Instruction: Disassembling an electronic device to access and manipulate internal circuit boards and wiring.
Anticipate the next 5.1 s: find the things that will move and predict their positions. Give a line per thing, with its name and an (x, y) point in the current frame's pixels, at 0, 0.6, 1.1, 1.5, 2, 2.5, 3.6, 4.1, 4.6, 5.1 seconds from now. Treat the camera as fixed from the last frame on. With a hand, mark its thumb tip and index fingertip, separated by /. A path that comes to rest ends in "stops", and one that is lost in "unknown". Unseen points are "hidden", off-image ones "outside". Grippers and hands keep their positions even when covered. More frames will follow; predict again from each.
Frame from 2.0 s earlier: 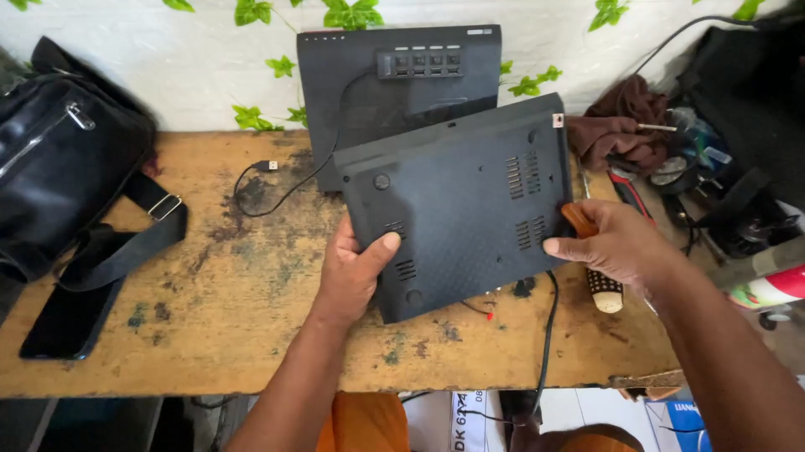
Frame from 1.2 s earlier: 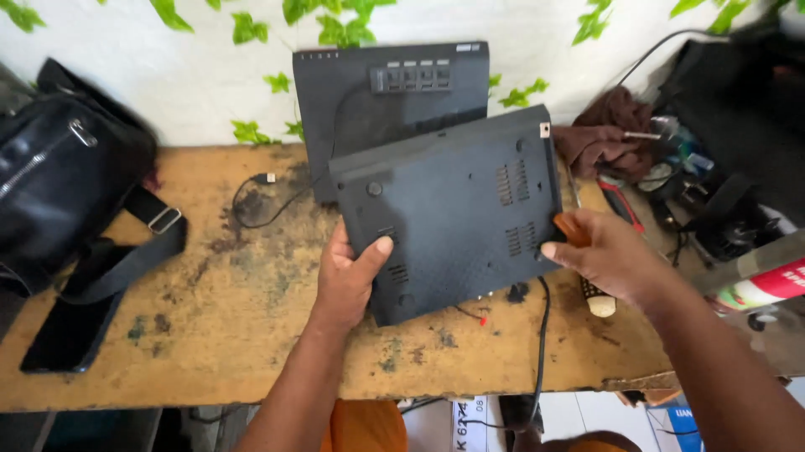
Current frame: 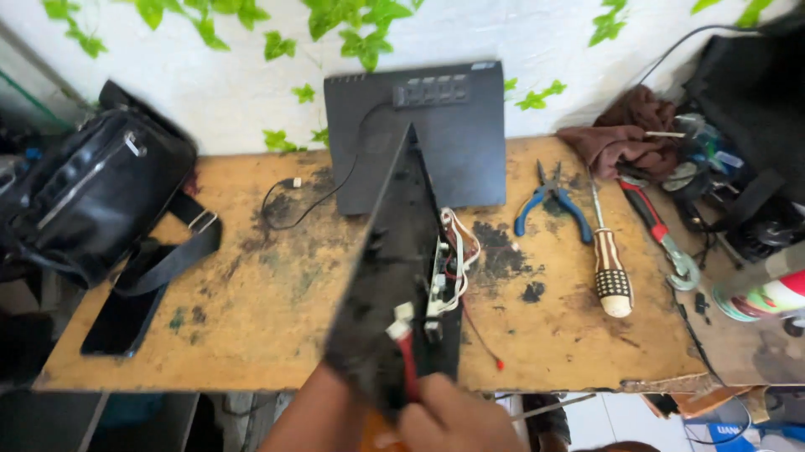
black device base panel with circuit board and wires: (400, 270) (373, 249) (385, 253) (384, 258) (392, 263) (392, 261) (454, 225) stops
long orange-handled screwdriver: hidden hidden (468, 338) (495, 258) (523, 175) (508, 180) (575, 233) (598, 294) (626, 366) (571, 352)
black device top cover with USB hub: (421, 136) (421, 136) (421, 136) (421, 136) (453, 161) (437, 145) (423, 140) stops
left hand: (423, 257)/(446, 240) (352, 329)/(347, 293) (329, 299)/(330, 277) (321, 303)/(323, 284) (324, 305)/(326, 287) (323, 298)/(314, 278) (371, 235)/(378, 212) (373, 226)/(374, 211) (370, 233)/(381, 211) (370, 232)/(382, 210)
right hand: (388, 426)/(425, 435) (355, 372)/(364, 374) (458, 336)/(462, 305) (528, 262)/(544, 285) (491, 194)/(535, 203) (490, 217)/(508, 149) (555, 248)/(566, 240) unknown

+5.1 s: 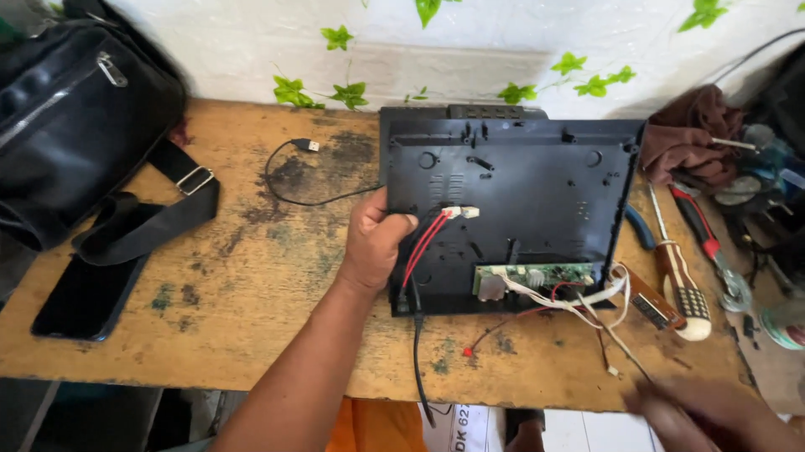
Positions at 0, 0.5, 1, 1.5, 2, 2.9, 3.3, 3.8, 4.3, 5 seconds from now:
long orange-handled screwdriver: (654, 383) (574, 393) (568, 400) (586, 382) (572, 387) (617, 354) (633, 353) (673, 352) (604, 302) (530, 248)
left hand: (411, 217)/(427, 193) (409, 215)/(425, 187) (411, 216)/(426, 188) (410, 217)/(425, 191) (408, 216)/(422, 186) (410, 219)/(425, 192) (409, 219)/(422, 185) (410, 217)/(424, 185) (410, 222)/(427, 183) (407, 219)/(415, 174)
right hand: (636, 403)/(637, 382) (554, 375)/(550, 362) (576, 423)/(555, 395) (553, 362)/(544, 357) (543, 370)/(534, 360) (577, 307)/(566, 316) (604, 319)/(596, 317) (621, 311)/(604, 314) (657, 252)/(632, 234) (511, 250)/(523, 257)

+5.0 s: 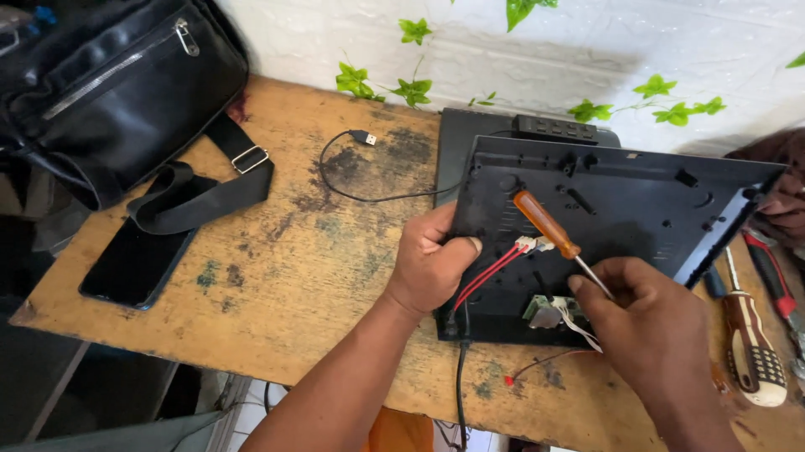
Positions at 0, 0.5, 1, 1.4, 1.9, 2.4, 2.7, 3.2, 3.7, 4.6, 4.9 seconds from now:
black device base panel with circuit board and wires: (597, 245) (592, 244) (595, 244) (598, 244) (590, 241) (579, 240) (579, 242) (574, 250) (572, 249) stops
long orange-handled screwdriver: (597, 281) (612, 270) (584, 318) (576, 315) (569, 313) (593, 313) (690, 310) (670, 318) (662, 317) (624, 369) (603, 363)
left hand: (478, 234)/(491, 189) (475, 233)/(495, 194) (474, 234)/(496, 209) (475, 234)/(495, 199) (473, 231)/(493, 203) (465, 234)/(481, 213) (466, 238)/(481, 217) (463, 242)/(477, 205) (463, 244)/(479, 208) stops
right hand: (576, 280)/(587, 289) (592, 278)/(591, 290) (598, 329)/(584, 295) (584, 324)/(586, 305) (588, 324)/(585, 296) (614, 321)/(599, 285) (686, 323)/(673, 303) (661, 321)/(655, 296) (657, 321)/(644, 298) (631, 381)/(632, 346) (619, 368)/(617, 329)

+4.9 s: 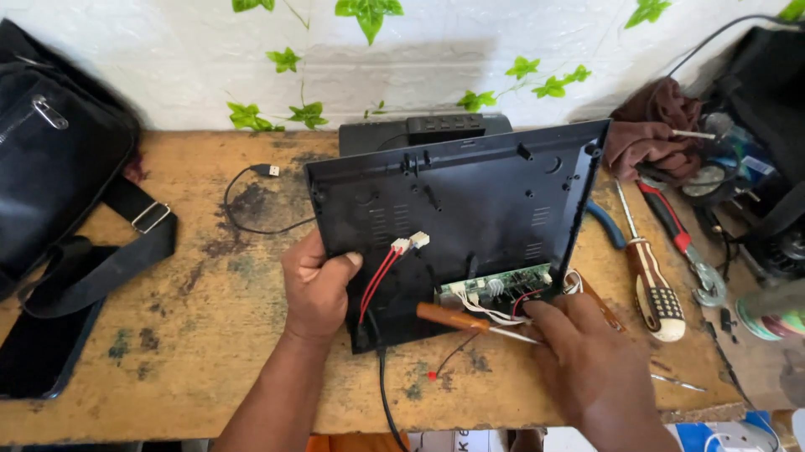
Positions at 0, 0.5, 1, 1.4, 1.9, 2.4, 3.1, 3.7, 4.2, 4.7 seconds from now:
long orange-handled screwdriver: (523, 338) (522, 278) (534, 292) (704, 345) (667, 411) (654, 407) (625, 411) (619, 391) (624, 381) (605, 392)
right hand: (539, 339)/(530, 303) (527, 274)/(529, 258) (536, 302)/(533, 265) (663, 312)/(627, 299) (630, 381)/(612, 361) (611, 373)/(593, 356) (591, 394)/(562, 392) (603, 374)/(576, 358) (586, 355)/(569, 339) (558, 357)/(536, 347)

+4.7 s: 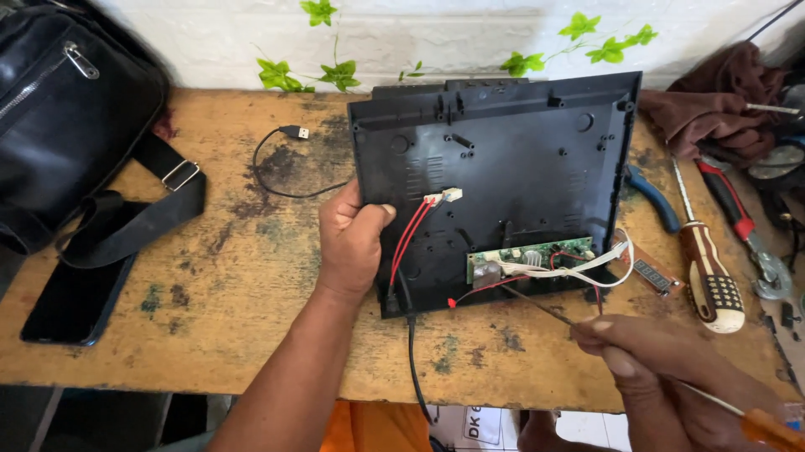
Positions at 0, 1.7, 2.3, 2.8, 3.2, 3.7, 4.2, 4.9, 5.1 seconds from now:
long orange-handled screwdriver: (673, 380) (642, 368) (629, 374) (620, 380) (627, 376) (639, 383) (652, 380) (650, 364) (663, 387)
left hand: (387, 209)/(406, 180) (391, 209)/(407, 193) (390, 212)/(404, 194) (390, 211)/(404, 197) (390, 211)/(403, 199) (392, 212)/(403, 200) (390, 211)/(400, 204) (391, 209)/(393, 209) (391, 209)/(390, 212)
right hand: (618, 339)/(591, 328) (667, 385)/(643, 341) (643, 413)/(630, 362) (619, 383)/(595, 362) (646, 383)/(626, 344) (649, 426)/(638, 364) (666, 395)/(631, 351) (648, 349)/(618, 326) (624, 352)/(593, 330)

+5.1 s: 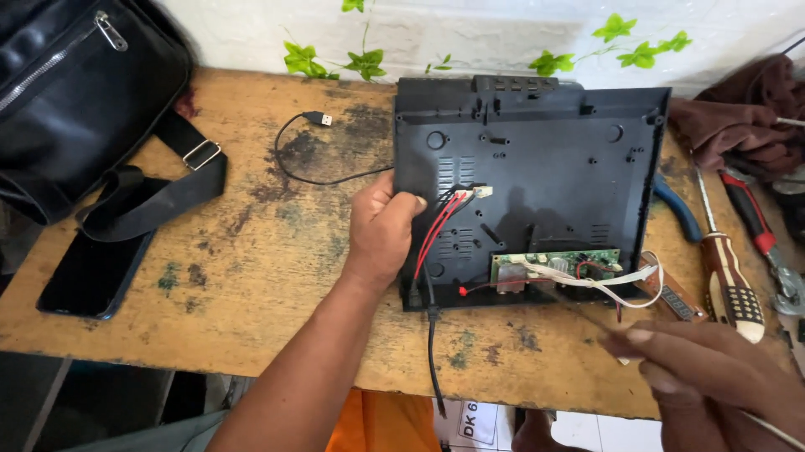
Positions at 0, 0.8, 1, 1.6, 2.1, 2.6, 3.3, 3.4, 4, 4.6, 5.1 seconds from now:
black device base panel with circuit board and wires: (528, 201) (525, 204) (529, 203) (518, 202) (511, 201) (514, 200) (524, 201) stops
long orange-handled screwdriver: (704, 392) (771, 320) (559, 369) (599, 424) (651, 384) (665, 335) (657, 316) (657, 316) (680, 231) stops
left hand: (419, 200)/(419, 204) (420, 201)/(425, 195) (419, 204)/(422, 198) (419, 202)/(428, 186) (418, 200)/(432, 177) (416, 199)/(430, 181) (420, 199)/(430, 191) (421, 201)/(427, 193) (418, 197)/(419, 202) stops
right hand: (664, 355)/(630, 332) (703, 373)/(688, 376) (569, 368)/(538, 335) (552, 437)/(547, 410) (609, 436)/(609, 389) (652, 368)/(648, 322) (652, 395)/(636, 334) (657, 392)/(639, 334) (498, 300)/(487, 305) (518, 312)/(487, 291) (559, 279)/(544, 234)

